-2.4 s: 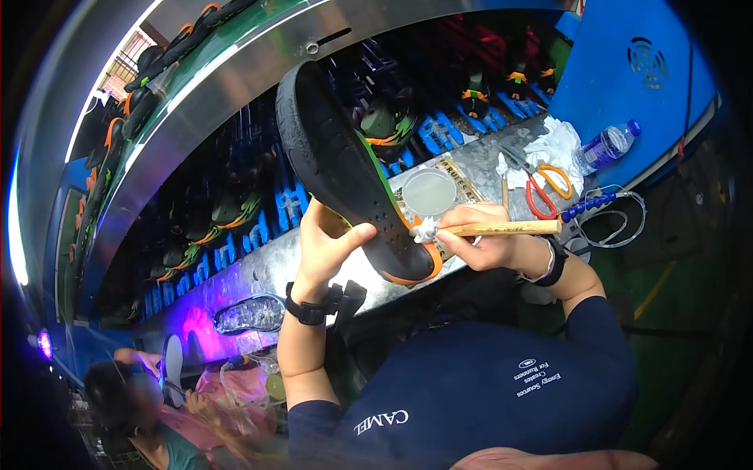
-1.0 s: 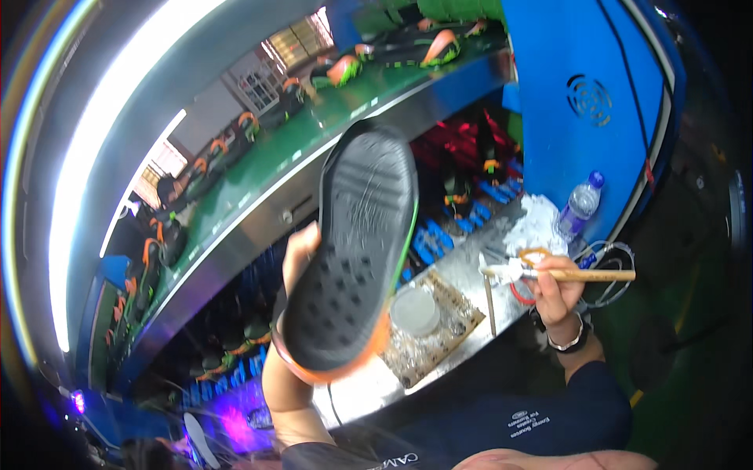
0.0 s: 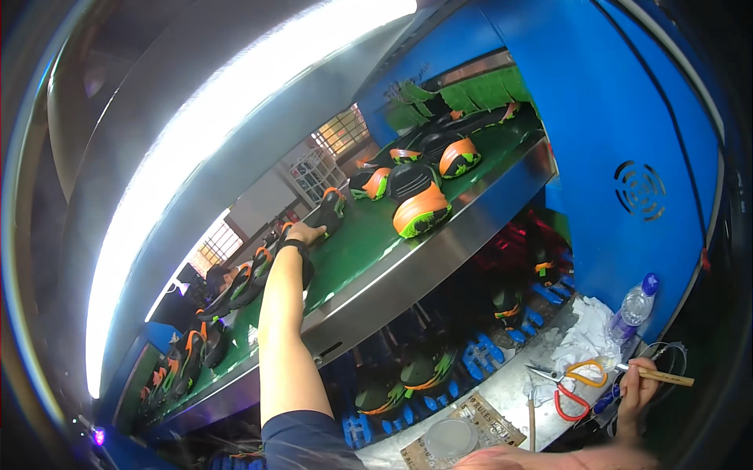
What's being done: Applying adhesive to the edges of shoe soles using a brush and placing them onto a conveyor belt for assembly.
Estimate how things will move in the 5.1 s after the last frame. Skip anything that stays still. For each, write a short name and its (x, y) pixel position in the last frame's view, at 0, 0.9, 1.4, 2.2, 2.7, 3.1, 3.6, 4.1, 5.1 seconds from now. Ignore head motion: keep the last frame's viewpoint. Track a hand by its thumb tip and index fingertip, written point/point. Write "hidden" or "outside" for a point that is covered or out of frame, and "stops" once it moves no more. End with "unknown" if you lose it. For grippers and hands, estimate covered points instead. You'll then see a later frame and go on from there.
wooden-handled glue brush: (653, 375) (631, 399) (501, 425) (478, 430) (437, 460) (435, 462) (434, 454) (431, 459) (546, 463)
black, orange and green shoe sole: (322, 219) (325, 263) (276, 457) outside outside outside outside outside (272, 464)
left hand: (328, 229)/(306, 230) (338, 269)/(318, 260) (248, 455)/(272, 423) outside outside outside outside outside/(379, 467) (255, 457)/(263, 417)
right hand: (634, 368)/(632, 365) (606, 400)/(607, 392) (467, 440)/(467, 436) (455, 449)/(457, 445) (413, 463)/(407, 458) (413, 465)/(410, 461) (410, 462)/(408, 458) (404, 466)/(404, 464) outside/(500, 469)

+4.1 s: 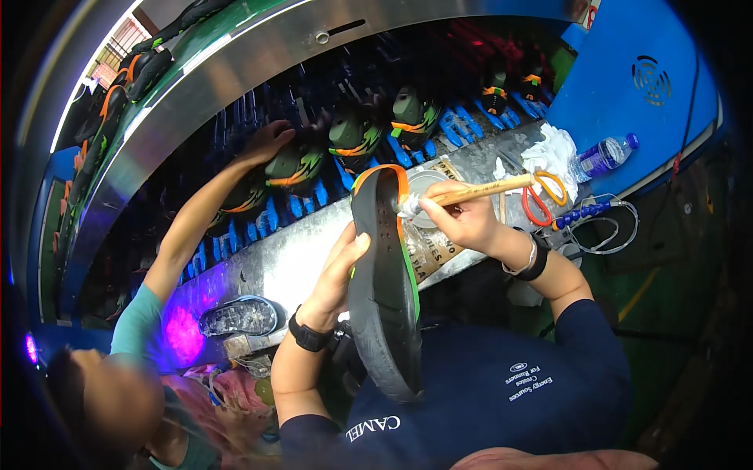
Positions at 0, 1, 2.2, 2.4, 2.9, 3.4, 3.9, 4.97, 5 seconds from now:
wooden-handled glue brush: (467, 194) (583, 223) (588, 202) (589, 199) (589, 198) (595, 208) (572, 200) (479, 192) (481, 188)
black, orange and green shoe sole: (384, 282) (334, 132) outside outside outside outside outside hidden hidden
black, orange and green shoe sole: hidden hidden hidden outside outside outside outside (340, 298) (342, 299)
left hand: (365, 235)/(382, 215) (260, 150)/(267, 85) outside outside outside outside outside (301, 266)/(344, 255) (303, 265)/(346, 255)
right hand: (427, 207)/(427, 203) (544, 223)/(542, 220) (566, 195)/(563, 192) (573, 191)/(569, 189) (574, 188)/(570, 186) (577, 199)/(574, 195) (538, 197)/(538, 192) (452, 206)/(453, 203) (452, 208)/(453, 205)

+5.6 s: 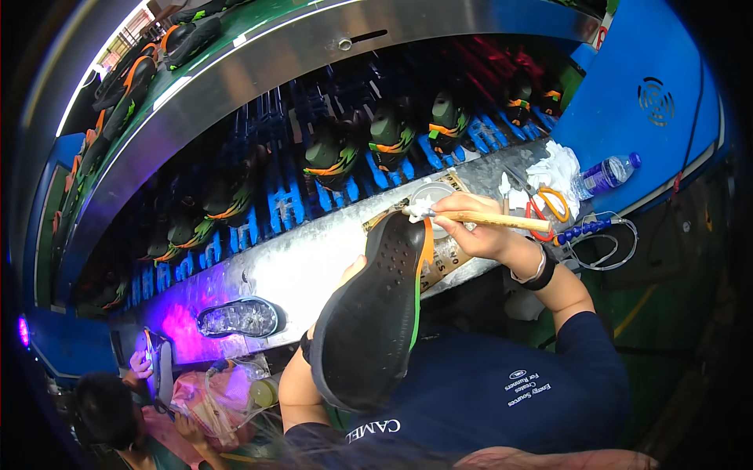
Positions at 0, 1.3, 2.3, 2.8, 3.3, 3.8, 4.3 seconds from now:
wooden-handled glue brush: (480, 219) (483, 229) (485, 257) (486, 241) (499, 299) (516, 273) (566, 253)
black, orange and green shoe sole: (374, 308) (392, 299) (387, 271) (384, 279) (372, 256) (371, 246) outside
left hand: (350, 261)/(390, 259) (383, 257)/(396, 236) (378, 239)/(364, 201) (385, 248)/(382, 207) (372, 231)/(362, 190) (386, 225)/(365, 177) outside
right hand: (440, 221)/(439, 210) (440, 243)/(441, 238) (437, 262)/(436, 256) (439, 240)/(441, 231) (449, 300)/(453, 295) (471, 287)/(469, 278) (540, 251)/(536, 247)

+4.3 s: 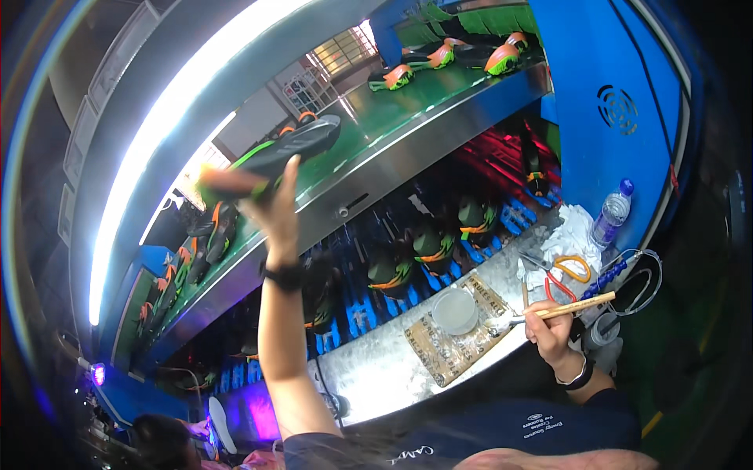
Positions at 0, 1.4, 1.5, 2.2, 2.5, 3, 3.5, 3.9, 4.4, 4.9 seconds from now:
wooden-handled glue brush: (557, 311) (569, 267) (563, 268) (575, 295) (533, 286) (491, 287) (477, 310) (463, 315) (469, 322) (468, 315)
black, orange and green shoe sole: (271, 159) (372, 81) stops
black, orange and green shoe sole: hidden (276, 142) (283, 143) (324, 150) (272, 195) (367, 384) (383, 392) (390, 399) stops
left hand: (295, 163)/(263, 155) (280, 149)/(273, 150) (278, 147)/(276, 149) (340, 149)/(318, 140) (289, 166)/(308, 171) (350, 371)/(376, 366) (371, 366)/(398, 365) (378, 365)/(404, 365) (381, 362)/(407, 361) (379, 361)/(403, 358)
right hand: (529, 316)/(527, 314) (548, 267)/(546, 265) (544, 268)/(542, 266) (546, 296)/(545, 292) (504, 292)/(504, 289) (468, 301)/(471, 299) (452, 322)/(450, 316) (437, 329)/(433, 322) (441, 333)/(441, 329) (441, 326)/(441, 323)

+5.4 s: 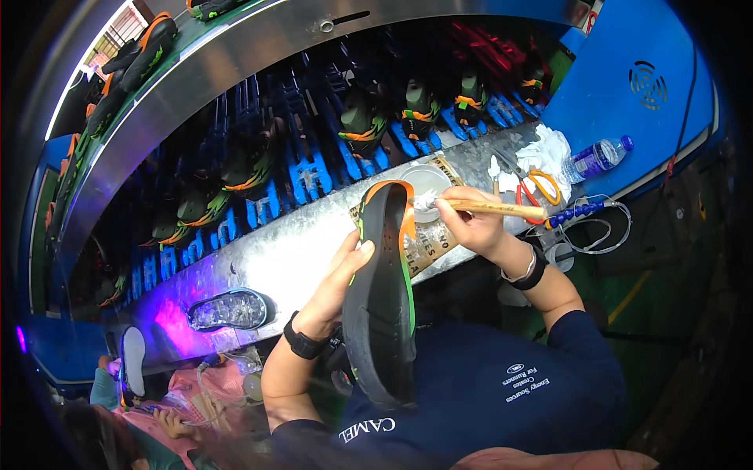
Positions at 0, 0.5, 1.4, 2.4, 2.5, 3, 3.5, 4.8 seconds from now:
wooden-handled glue brush: (480, 207) (474, 227) (496, 258) (528, 253) (527, 257) (576, 233) (575, 224) (573, 206)
black, orange and green shoe sole: (382, 294) (386, 287) (376, 258) (396, 247) (400, 244) (234, 125) outside outside
left hand: (369, 242)/(384, 228) (376, 240)/(373, 215) (362, 219)/(343, 189) (415, 207)/(388, 165) (418, 202)/(390, 159) (216, 84)/(241, 41) outside outside
right hand: (440, 209)/(441, 204) (427, 240)/(429, 238) (446, 275)/(444, 271) (484, 259)/(487, 251) (487, 265)/(490, 260) (543, 235)/(540, 233) (553, 221)/(548, 221) (555, 201)/(549, 200)

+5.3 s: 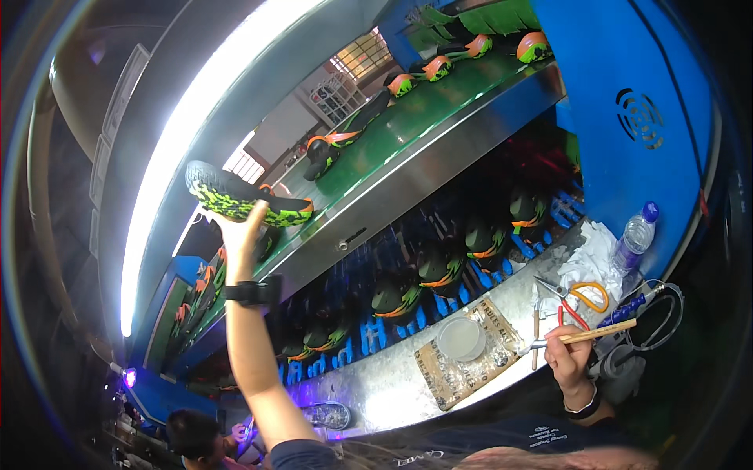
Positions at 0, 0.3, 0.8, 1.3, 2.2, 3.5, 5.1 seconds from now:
wooden-handled glue brush: (579, 337) (559, 334) (487, 318) (487, 334) (454, 352) (457, 370) (438, 344)
black, orange and green shoe sole: (247, 200) (252, 231) (355, 370) (350, 362) (356, 347) (340, 351) (401, 363)
left hand: (262, 199)/(223, 192) (269, 226)/(258, 217) (338, 391)/(361, 363) (353, 387)/(359, 366) (383, 385)/(377, 367) (379, 388)/(365, 366) (401, 387)/(406, 366)
right hand: (553, 339)/(550, 338) (523, 341)/(524, 340) (468, 329)/(471, 327) (467, 346)/(469, 342) (430, 371)/(431, 367) (431, 382)/(429, 379) (413, 341)/(410, 336)

